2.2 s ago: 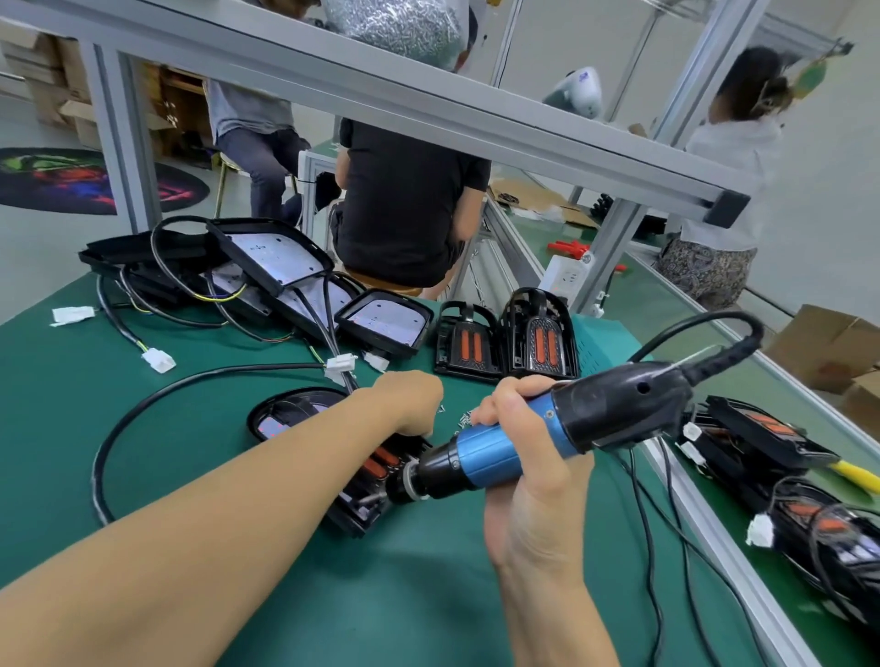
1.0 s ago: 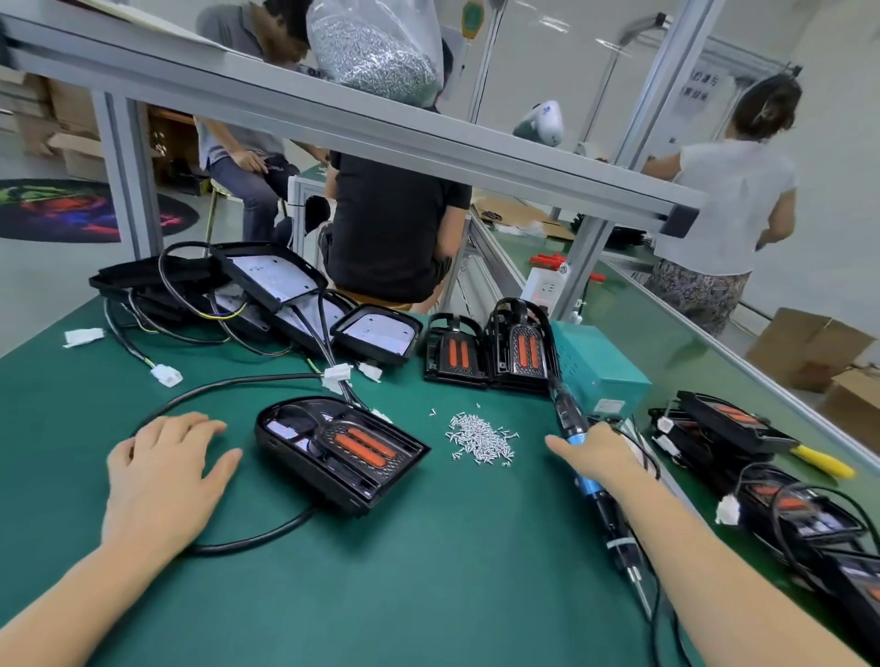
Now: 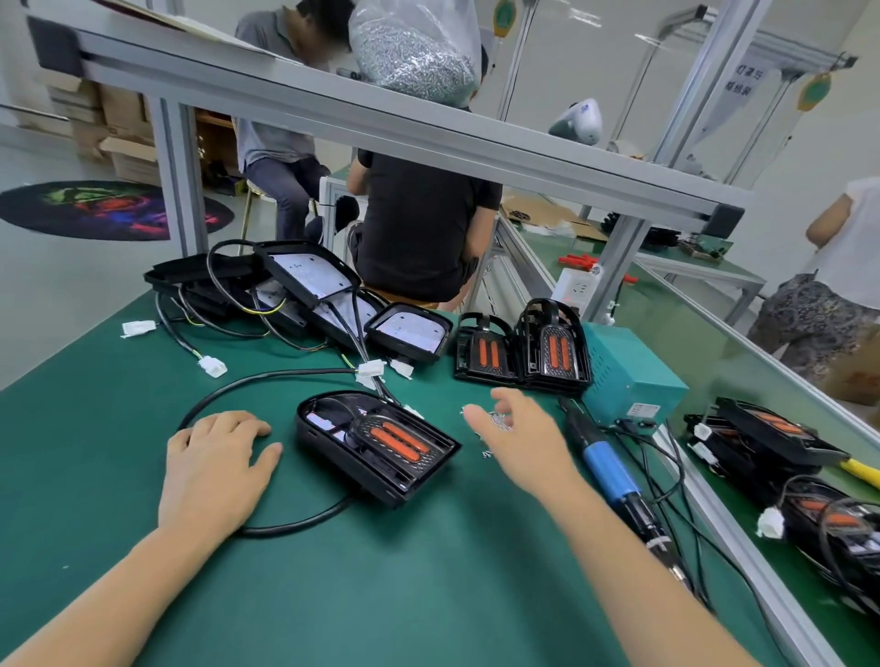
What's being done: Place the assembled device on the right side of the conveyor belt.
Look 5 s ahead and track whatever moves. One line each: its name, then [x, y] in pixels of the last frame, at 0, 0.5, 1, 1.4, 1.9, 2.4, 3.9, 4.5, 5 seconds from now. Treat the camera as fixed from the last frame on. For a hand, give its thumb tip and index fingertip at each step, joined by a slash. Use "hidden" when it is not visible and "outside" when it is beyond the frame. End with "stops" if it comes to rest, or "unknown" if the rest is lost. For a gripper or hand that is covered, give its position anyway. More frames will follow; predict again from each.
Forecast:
assembled black lamp with orange strips: [377, 444] [375, 446] [371, 454] [346, 458] [338, 459] [337, 467] [667, 442] [864, 511] outside
left hand: [272, 446]/[264, 433] [201, 440]/[171, 399] [191, 431]/[206, 427] [284, 396]/[296, 386] [274, 410]/[330, 388] [298, 402]/[333, 393] [659, 441]/[669, 437] [855, 490]/[862, 499] [790, 486]/[819, 437]
right hand: [466, 406]/[489, 388] [417, 438]/[431, 421] [402, 453]/[432, 418] [381, 453]/[404, 405] [369, 451]/[387, 409] [363, 459]/[374, 440] [704, 476]/[714, 449] outside outside

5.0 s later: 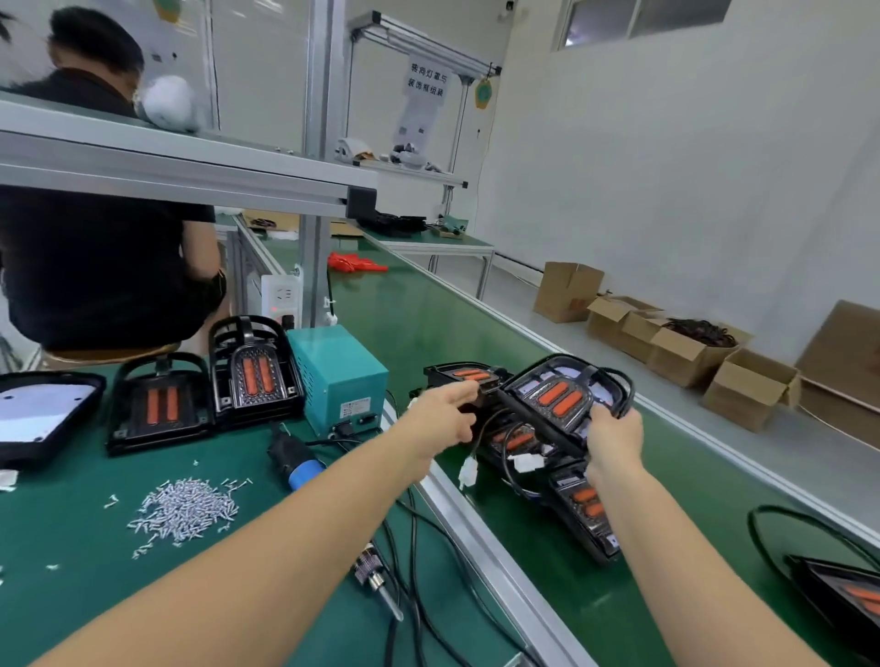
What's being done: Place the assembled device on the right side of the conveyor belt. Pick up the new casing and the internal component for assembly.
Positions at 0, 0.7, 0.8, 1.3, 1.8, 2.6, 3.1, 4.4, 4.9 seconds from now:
assembled black lamp with orange strips: [564, 399] [525, 417] stops
left hand: [456, 440]/[475, 384] [511, 484]/[533, 419] [503, 487]/[531, 419] [488, 479]/[505, 427] [423, 454]/[410, 409] outside outside outside outside
right hand: [600, 407]/[607, 404] [552, 408]/[594, 387] [542, 410]/[583, 389] [547, 410]/[592, 415] [439, 389]/[469, 374] [20, 501]/[80, 450] outside outside outside

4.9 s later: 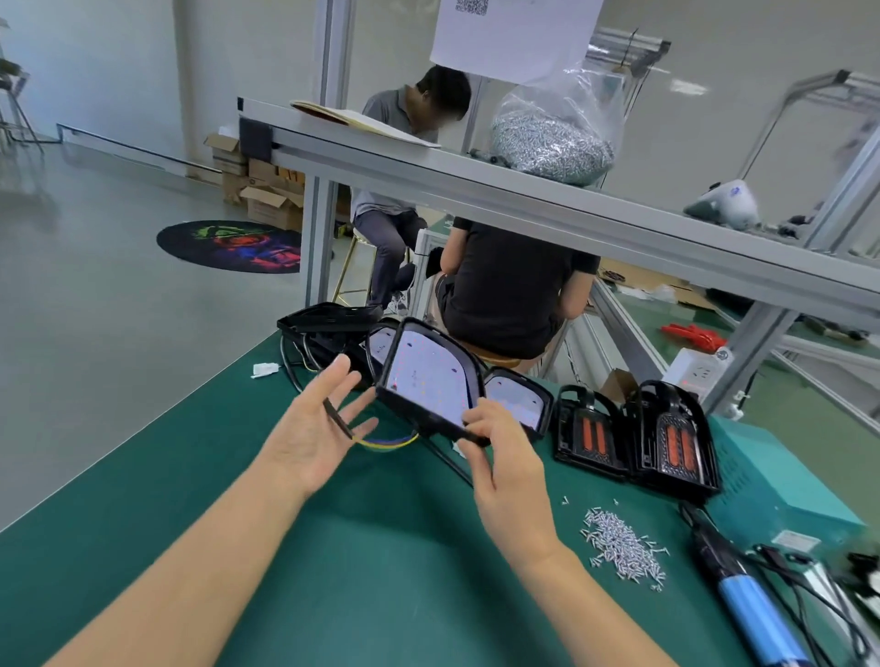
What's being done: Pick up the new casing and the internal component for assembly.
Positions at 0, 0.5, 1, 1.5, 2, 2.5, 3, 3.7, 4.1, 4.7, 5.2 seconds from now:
black casing with white LED board and cable: [430, 380] [385, 482] [398, 496] [421, 491] [419, 489] [421, 490] [424, 493] [436, 489] [442, 496] [478, 568] [486, 582]
black insert with two orange strips: [677, 439] [677, 439] [677, 439] [677, 439] [677, 439] [674, 435] [565, 392] [450, 488] [451, 507] [489, 567] [490, 578]
left hand: [355, 365]/[360, 357] [363, 477]/[371, 470] [379, 496]/[392, 483] [399, 507]/[410, 478] [407, 482]/[410, 463] [406, 480]/[414, 464] [407, 472]/[413, 460] [371, 449]/[424, 452] [413, 480]/[429, 474] [404, 493]/[360, 488] [418, 497]/[430, 457]
right hand: [470, 442]/[467, 432] [432, 551]/[436, 528] [544, 521]/[542, 526] [493, 489]/[480, 483] [616, 454]/[637, 442] [634, 449]/[643, 450] [573, 441]/[573, 413] [423, 548]/[422, 529] [423, 569]/[417, 552] [538, 540]/[517, 507] [662, 549]/[669, 518]

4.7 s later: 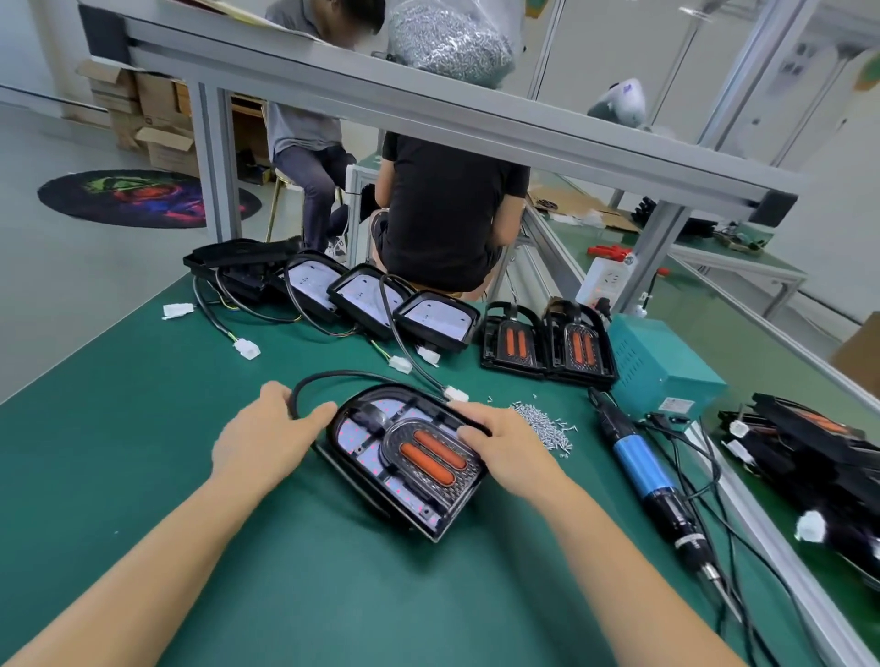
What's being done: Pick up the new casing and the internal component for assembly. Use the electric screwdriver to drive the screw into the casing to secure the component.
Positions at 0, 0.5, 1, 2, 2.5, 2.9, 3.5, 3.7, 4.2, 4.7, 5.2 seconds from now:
blue and black electric screwdriver: [646, 472] [646, 472] [639, 462] [642, 465] [652, 465] [717, 392] [702, 337] [691, 338] [695, 344] [690, 358] [664, 364]
black casing with white LED board and cable: [406, 457] [415, 467] [429, 456] stops
black insert with two orange strips: [417, 455] [419, 465] [441, 453] stops
left hand: [332, 403]/[290, 406] [347, 407]/[357, 371] [483, 380]/[487, 395] [474, 398]/[478, 401] [492, 377]/[490, 391] [490, 388]/[491, 377] [474, 389]/[485, 391] [471, 390]/[483, 392] [476, 390]/[482, 388] [473, 384]/[482, 380] [363, 372]/[341, 376]
right hand: [459, 427]/[441, 404] [565, 421]/[573, 396] [622, 458]/[646, 446] [624, 452]/[646, 438] [623, 468]/[646, 465] [679, 370]/[688, 339] [693, 287]/[709, 274] [684, 291]/[700, 276] [680, 300]/[705, 275] [679, 315]/[705, 295] [650, 327]/[680, 305]

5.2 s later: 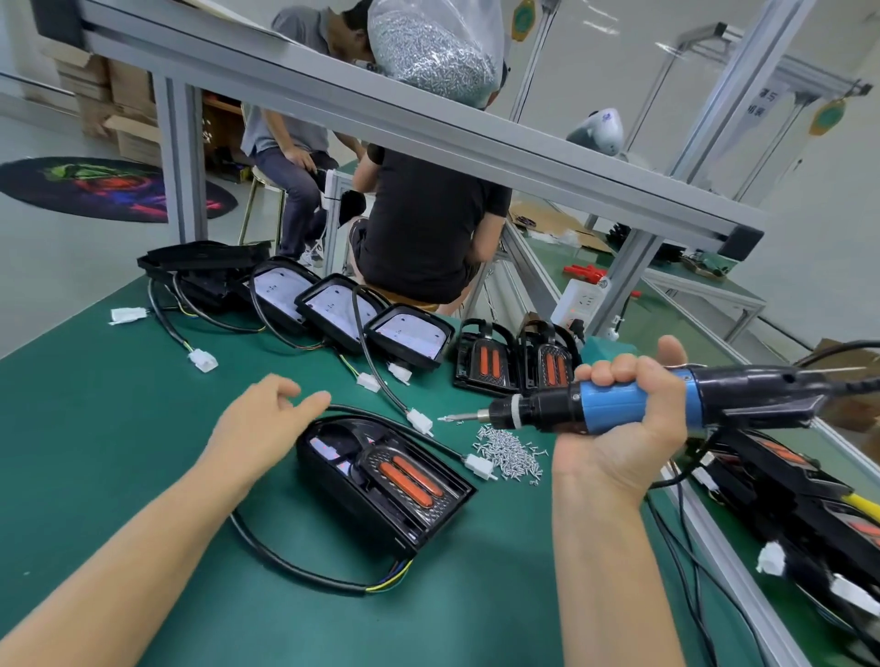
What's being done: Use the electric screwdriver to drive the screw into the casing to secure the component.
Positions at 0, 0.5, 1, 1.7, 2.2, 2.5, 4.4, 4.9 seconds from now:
blue and black electric screwdriver: [637, 402] [556, 392] [526, 376] [503, 368] [483, 359] [476, 355] hidden hidden
black insert with two orange strips: [401, 477] [405, 490] [408, 496] [406, 493] [408, 489] [408, 488] stops
small silver screw: [445, 419] [409, 435] [383, 432] [371, 434] [368, 438] [364, 438] hidden hidden
left hand: [327, 391]/[303, 395] [368, 439]/[361, 424] [374, 440]/[366, 410] [368, 442]/[359, 413] [372, 442]/[358, 415] [369, 442]/[358, 416] [427, 401]/[433, 384] [470, 430]/[481, 436]
right hand: [624, 362]/[653, 339] [535, 359]/[566, 331] [502, 346]/[533, 317] [472, 349]/[493, 306] [445, 337]/[475, 315] [435, 338]/[455, 321] unknown

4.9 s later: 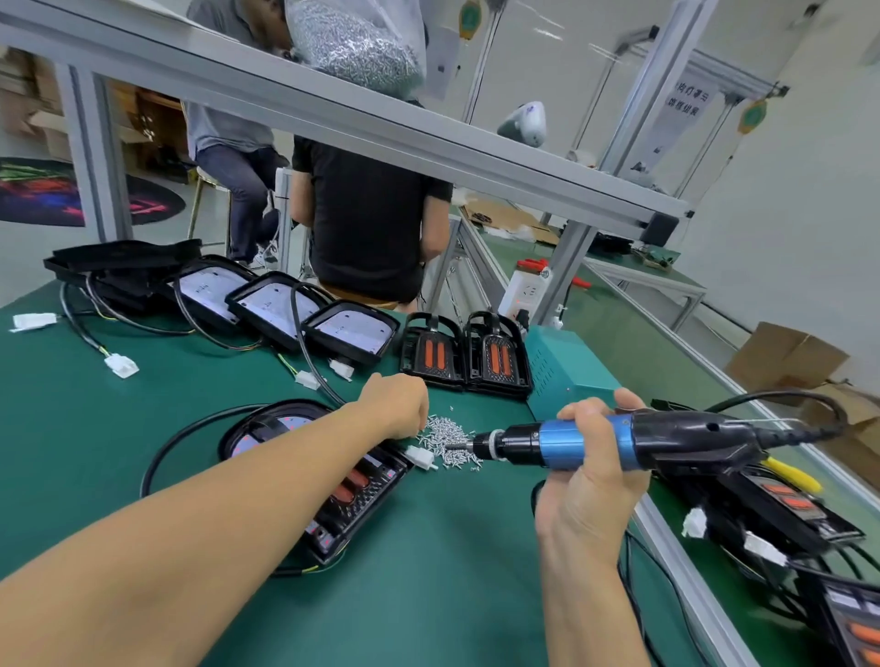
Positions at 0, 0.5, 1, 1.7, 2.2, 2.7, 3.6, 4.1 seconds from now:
blue and black electric screwdriver: hidden [594, 447] [598, 449] [599, 439] [537, 412] [538, 412] [520, 437] hidden
small silver screw: hidden hidden hidden hidden [340, 404] [351, 409] [382, 478] hidden
left hand: [411, 423]/[423, 427] [399, 415]/[410, 425] [397, 422]/[405, 432] [367, 387]/[378, 382] [329, 399]/[340, 402] [348, 416]/[359, 413] [372, 441]/[367, 453] [375, 435]/[378, 444]

